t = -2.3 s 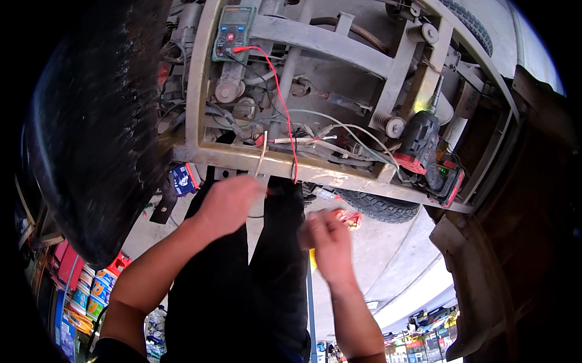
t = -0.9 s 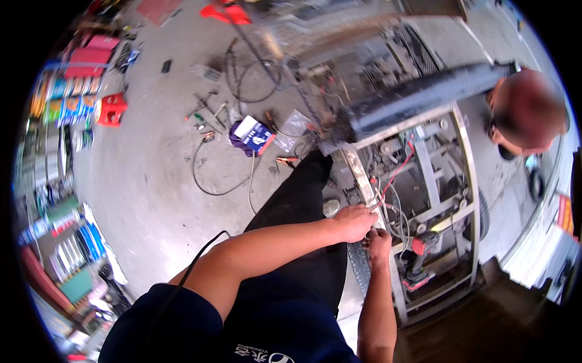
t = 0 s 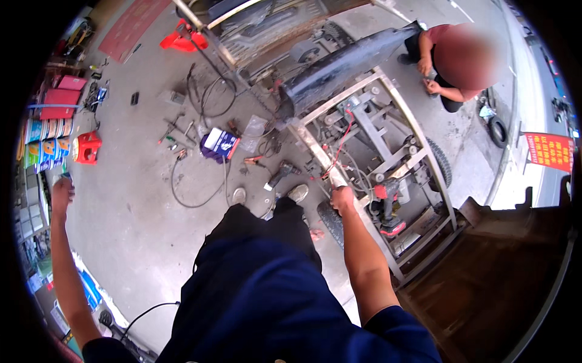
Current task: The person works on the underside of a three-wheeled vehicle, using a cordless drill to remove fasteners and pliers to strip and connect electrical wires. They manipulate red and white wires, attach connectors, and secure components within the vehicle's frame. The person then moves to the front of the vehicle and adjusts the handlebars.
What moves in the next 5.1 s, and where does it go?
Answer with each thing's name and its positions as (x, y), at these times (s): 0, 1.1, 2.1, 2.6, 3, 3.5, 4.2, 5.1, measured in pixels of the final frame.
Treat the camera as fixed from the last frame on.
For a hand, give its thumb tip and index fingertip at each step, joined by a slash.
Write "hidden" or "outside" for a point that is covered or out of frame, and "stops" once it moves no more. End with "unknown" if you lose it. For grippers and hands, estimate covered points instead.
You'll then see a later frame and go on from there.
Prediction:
white sheathed wire with stripped end: hidden hidden hidden (307, 143) (343, 155) (345, 159) (326, 156) (338, 156)
large dark metal scissors: hidden (264, 203) (267, 176) (300, 202) (322, 231) (333, 193) (317, 212) (329, 186)
left hand: (72, 183)/(74, 185) (154, 274)/(153, 270) (159, 206)/(160, 206) (284, 149)/(283, 141) (339, 151)/(341, 150) (349, 165)/(349, 165) (335, 184)/(335, 185) (347, 160)/(344, 162)
right hand: (333, 190)/(332, 192) (270, 186)/(271, 188) (264, 185)/(265, 185) (292, 214)/(302, 213) (318, 230)/(324, 229) (330, 187)/(332, 192) (312, 201)/(311, 204) (327, 190)/(335, 192)

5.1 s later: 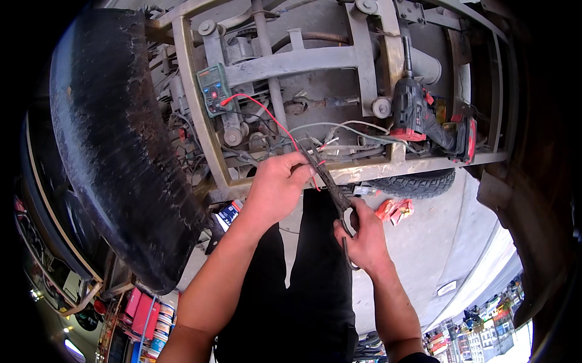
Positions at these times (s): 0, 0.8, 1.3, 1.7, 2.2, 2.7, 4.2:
white sheathed wire with stripped end: (296, 167) (291, 166) (295, 170) (300, 171) (287, 174) (289, 183) (283, 174)
large dark metal scissors: (336, 198) (337, 209) (354, 215) (372, 244) hidden hidden hidden
left hand: (310, 169)/(311, 169) (335, 198)/(314, 191) (333, 199)/(310, 200) (312, 172)/(314, 165) (313, 198)/(315, 196) (314, 230)/(320, 226) (317, 203)/(322, 197)
right hand: (337, 226)/(349, 202) (340, 232)/(349, 214) (341, 222)/(342, 220) (371, 238)/(369, 248) (350, 224)/(359, 213) (330, 228)/(328, 232) (344, 201)/(342, 207)

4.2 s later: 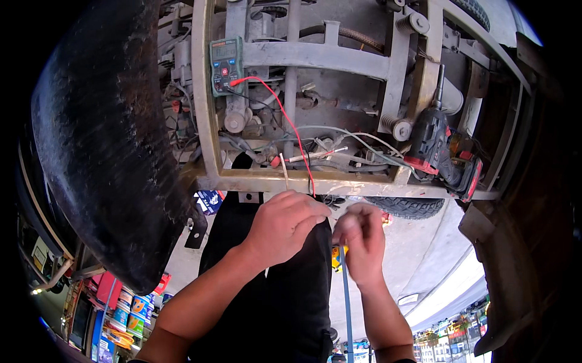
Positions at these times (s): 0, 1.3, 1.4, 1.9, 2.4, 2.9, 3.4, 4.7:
white sheathed wire with stripped end: (286, 177) (291, 186) (292, 187) (286, 179) (289, 182) (329, 123) (297, 117) (296, 130)
cream plastic connector housing: hidden hidden (311, 73) (327, 92) (352, 125) (388, 185) (323, 142) (320, 148)
left hand: (318, 217)/(326, 212) (288, 242)/(291, 235) (290, 242)/(291, 235) (287, 239)/(290, 233) (303, 232)/(304, 222) (341, 124)/(336, 121) (308, 136)/(303, 130) (309, 148)/(306, 147)
right hand: (346, 219)/(342, 224) (327, 89)/(329, 87) (326, 88)/(328, 86) (308, 65)/(310, 63) (320, 89)/(323, 83) (376, 176)/(376, 177) (315, 143)/(325, 139) (315, 154)/(317, 146)

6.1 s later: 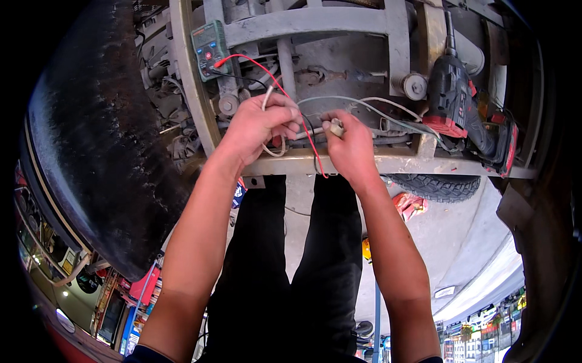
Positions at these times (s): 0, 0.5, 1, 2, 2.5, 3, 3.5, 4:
white sheathed wire with stripped end: (266, 100) (282, 110) (304, 106) (309, 119) (304, 148) (308, 144) (309, 140) (310, 138)
cream plastic connector housing: (336, 128) (350, 135) (362, 105) (357, 120) (341, 154) (345, 152) (341, 154) (343, 161)
left hand: (293, 112)/(296, 111) (314, 123)/(312, 121) (302, 108)/(307, 104) (309, 119)/(312, 116) (301, 151)/(304, 146) (306, 148)/(309, 142) (306, 139)/(310, 136) (310, 139)/(312, 136)
right hand: (330, 129)/(326, 119) (318, 133)/(321, 128) (324, 100)/(326, 95) (325, 115)/(320, 115) (317, 142)/(314, 149) (322, 138)/(320, 144) (322, 137)/(328, 135) (321, 141)/(324, 137)

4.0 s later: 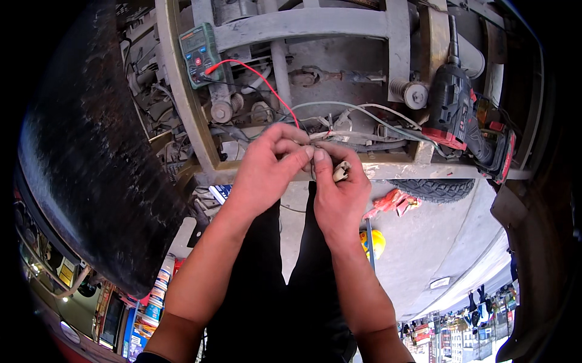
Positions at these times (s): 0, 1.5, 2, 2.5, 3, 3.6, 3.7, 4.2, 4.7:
white sheathed wire with stripped end: (306, 148) (261, 154) (263, 160) (264, 161) (265, 160) (266, 150) stops
cream plastic connector housing: (341, 172) (338, 131) (336, 130) (335, 129) (343, 131) (325, 106) (324, 107) (324, 111) (319, 123)
left hand: (307, 150)/(308, 145) (303, 115)/(302, 121) (308, 120)/(309, 128) (307, 127)/(305, 131) (306, 126)/(304, 126) (313, 116)/(309, 105) (316, 112)/(313, 107) (312, 110)/(315, 99) (304, 119)/(312, 109)
right hand: (319, 153)/(321, 147) (320, 129)/(322, 126) (321, 128)/(323, 125) (322, 131)/(323, 126) (327, 127)/(332, 120) (333, 111)/(332, 104) (333, 114)/(331, 107) (333, 112)/(335, 107) (332, 124)/(329, 118)

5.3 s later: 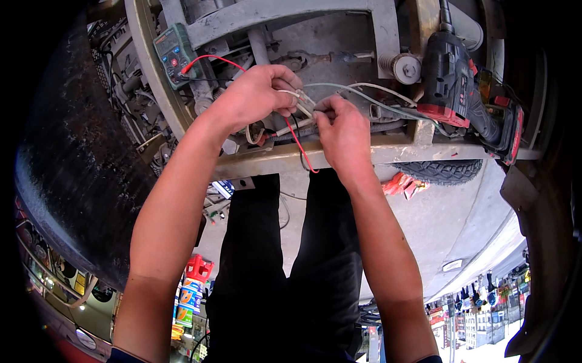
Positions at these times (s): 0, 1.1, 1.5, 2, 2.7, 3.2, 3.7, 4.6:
white sheathed wire with stripped end: (252, 141) (244, 143) (242, 141) (238, 138) (240, 141) (240, 146) (247, 148) (243, 142)
cream plastic connector housing: (306, 105) (303, 116) (301, 115) (295, 115) (297, 119) (299, 121) (303, 120) (299, 117)
left hand: (293, 101)/(298, 89) (292, 110)/(296, 106) (294, 110)/(296, 105) (287, 108)/(290, 108) (290, 111)/(294, 112) (293, 113)/(293, 112) (296, 112)/(295, 112) (288, 106)/(285, 109)
right hand: (318, 114)/(324, 110) (314, 115)/(316, 112) (317, 118)/(316, 111) (315, 121)/(312, 110) (312, 121)/(310, 116) (313, 118)/(312, 113) (316, 117)/(317, 112) (306, 111)/(307, 109)

